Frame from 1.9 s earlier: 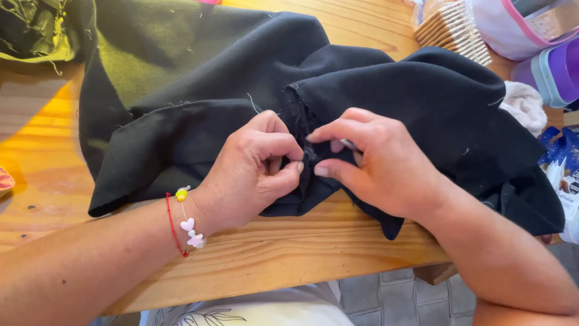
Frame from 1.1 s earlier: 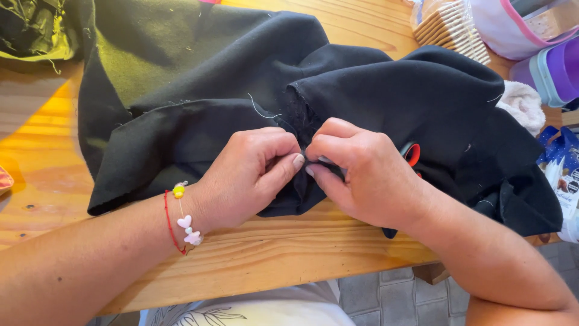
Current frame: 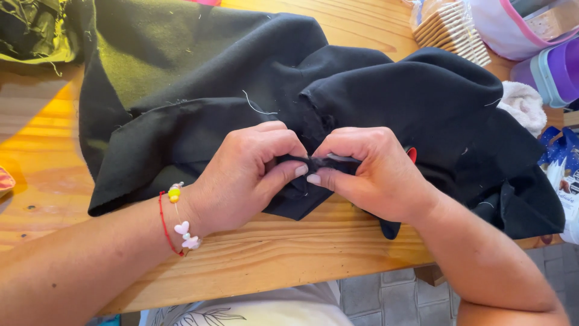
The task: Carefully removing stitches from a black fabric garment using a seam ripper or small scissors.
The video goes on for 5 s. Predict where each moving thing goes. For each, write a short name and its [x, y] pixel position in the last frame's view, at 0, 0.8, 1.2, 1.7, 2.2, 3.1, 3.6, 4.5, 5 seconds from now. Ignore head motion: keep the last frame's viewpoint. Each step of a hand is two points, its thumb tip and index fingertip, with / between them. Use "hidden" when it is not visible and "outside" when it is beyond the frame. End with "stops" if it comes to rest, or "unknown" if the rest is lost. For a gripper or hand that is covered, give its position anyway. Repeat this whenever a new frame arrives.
black fabric garment: [305, 125] [303, 128] [306, 122] [309, 117] [308, 122] [317, 115] [310, 118] [299, 114] [300, 114]
red and black scissors: [382, 168] [384, 163] [386, 153] [383, 158] [383, 160] [375, 180] [372, 165] [358, 136] [393, 165]
left hand: [300, 163]/[302, 169] [301, 197]/[314, 193] [298, 196]/[308, 206] [294, 196]/[280, 205] [295, 232]/[289, 217] [300, 175]/[317, 147] [277, 176]/[289, 158] [294, 165]/[295, 168] [293, 165]/[298, 169]
right hand: [309, 176]/[312, 174] [334, 176]/[330, 190] [322, 177]/[318, 188] [316, 186]/[311, 190] [311, 203]/[319, 213] [302, 194]/[295, 166] [309, 166]/[312, 164] [351, 143]/[331, 93] [326, 161]/[325, 164]

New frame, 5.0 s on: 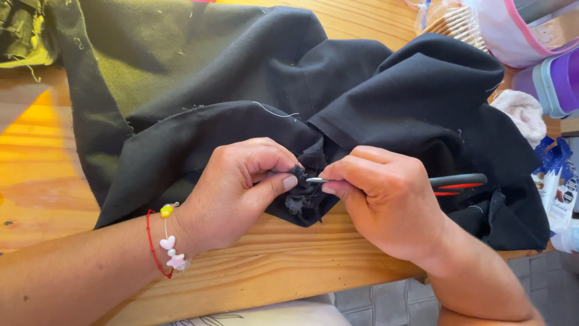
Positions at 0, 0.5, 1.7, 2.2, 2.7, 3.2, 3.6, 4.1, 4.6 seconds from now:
black fabric garment: [301, 125] [300, 126] [300, 125] [305, 124] [312, 126] [322, 137] [323, 135] [320, 132] [312, 129]
red and black scissors: [398, 183] [401, 189] [370, 186] [368, 172] [393, 190] [395, 177] [393, 166] [390, 164] [405, 158]
left hand: [293, 179]/[298, 182] [296, 183]/[296, 187] [291, 191]/[287, 198] [297, 184]/[294, 192] [287, 177]/[313, 159] [306, 196]/[317, 194] [298, 154]/[271, 171] [295, 166]/[285, 184] [321, 225]/[299, 179]
right hand: [328, 176]/[327, 179] [323, 177]/[327, 182] [304, 187]/[309, 188] [322, 162]/[327, 170] [308, 243]/[316, 188] [355, 163]/[348, 174] [353, 154]/[357, 168] [351, 150]/[353, 163] [381, 146]/[384, 132]

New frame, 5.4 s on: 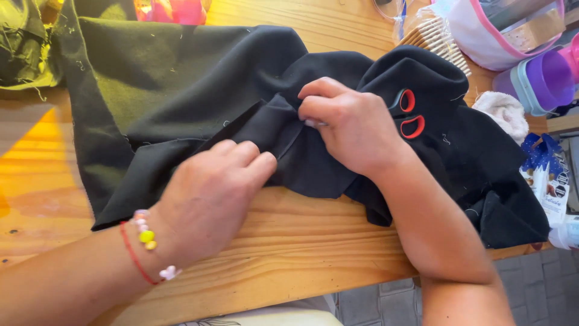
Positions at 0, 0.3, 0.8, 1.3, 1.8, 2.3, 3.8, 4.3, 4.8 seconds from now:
red and black scissors: [385, 120] [366, 147] [384, 145] [392, 132] [381, 134] [380, 142] [380, 136] [387, 151] [392, 191]
left hand: [238, 187]/[255, 185] [240, 172]/[232, 171] [288, 164]/[305, 164] [301, 158]/[308, 172] [301, 160]/[302, 170] [290, 170]/[292, 177] [298, 150]/[307, 158] [263, 134]/[280, 140] [259, 124]/[267, 133]
right hand: [316, 114]/[309, 122] [327, 142]/[328, 149] [331, 149]/[326, 152] [318, 157]/[316, 149] [337, 147]/[332, 160] [338, 163]/[321, 179] [353, 162]/[347, 184] [366, 179]/[336, 183] [362, 173]/[359, 185]

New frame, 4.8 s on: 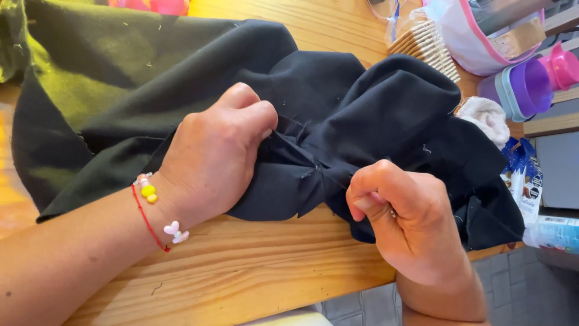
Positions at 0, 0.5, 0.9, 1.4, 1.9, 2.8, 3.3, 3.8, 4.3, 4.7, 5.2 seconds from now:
red and black scissors: [393, 206] [380, 202] [378, 181] [394, 164] [390, 162] [378, 195] [372, 178] [384, 169] hidden hidden hidden
left hand: [249, 128]/[258, 138] [299, 168]/[297, 180] [279, 141]/[267, 159] [282, 146]/[271, 162] [264, 143]/[283, 147] [258, 106]/[260, 111] [254, 179]/[297, 77] [285, 156]/[287, 162] [290, 193]/[293, 194] [293, 205]/[303, 192] [299, 206]/[285, 202]
right hand: [360, 186]/[357, 199] [351, 180]/[353, 190] [344, 183]/[335, 191] [306, 168]/[336, 184] [291, 179]/[309, 174] [308, 215]/[319, 234] [303, 180]/[306, 200] [303, 169]/[320, 181] [326, 151]/[337, 174] [324, 151]/[340, 176] [322, 144]/[326, 155]

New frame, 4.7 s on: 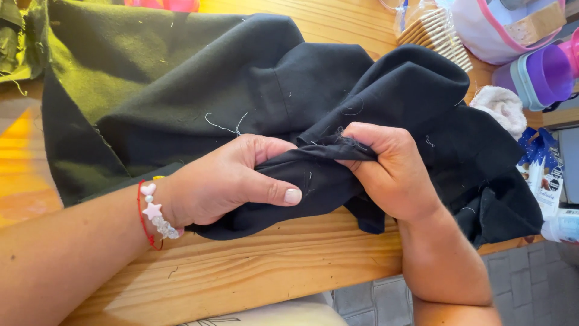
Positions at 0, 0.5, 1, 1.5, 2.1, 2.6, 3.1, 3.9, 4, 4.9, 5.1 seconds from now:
red and black scissors: hidden hidden hidden [396, 155] [389, 146] [392, 145] [381, 139] stops
left hand: [300, 199]/[309, 187] [305, 200]/[292, 196] [304, 194]/[297, 193] [307, 190]/[310, 190] [305, 192]/[313, 188] [302, 185]/[306, 189] [301, 186]/[295, 190] [292, 166]/[292, 174] [285, 155]/[258, 158] [300, 188]/[303, 176] [299, 176]/[308, 173]
right hand: [330, 146]/[347, 170] [329, 139]/[332, 150] [348, 124]/[346, 123] [328, 134]/[322, 128] [323, 177]/[314, 181] [314, 181]/[334, 183] [318, 167]/[302, 168] [312, 182]/[307, 196] [324, 188]/[321, 202] [315, 163]/[311, 169] [316, 164]/[314, 168]

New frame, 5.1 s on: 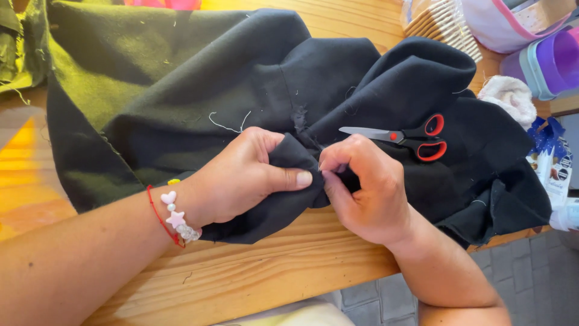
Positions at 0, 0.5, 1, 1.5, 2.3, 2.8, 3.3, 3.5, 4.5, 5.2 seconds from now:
left hand: [312, 180]/[321, 176] [310, 166]/[311, 171] [307, 160]/[306, 166] [313, 168]/[296, 180] [308, 169]/[299, 176] [313, 173]/[316, 173] [311, 174]/[315, 174] [313, 175]/[315, 175] [308, 181]/[306, 175] [312, 220]/[290, 223]
right hand: [329, 166]/[329, 171] [318, 169]/[318, 165] [358, 186]/[354, 194] [314, 174]/[332, 174] [317, 180]/[318, 180] [327, 180]/[319, 181] [327, 182]/[320, 183] [330, 186]/[327, 190] [336, 163]/[334, 143] [354, 206]/[355, 205]

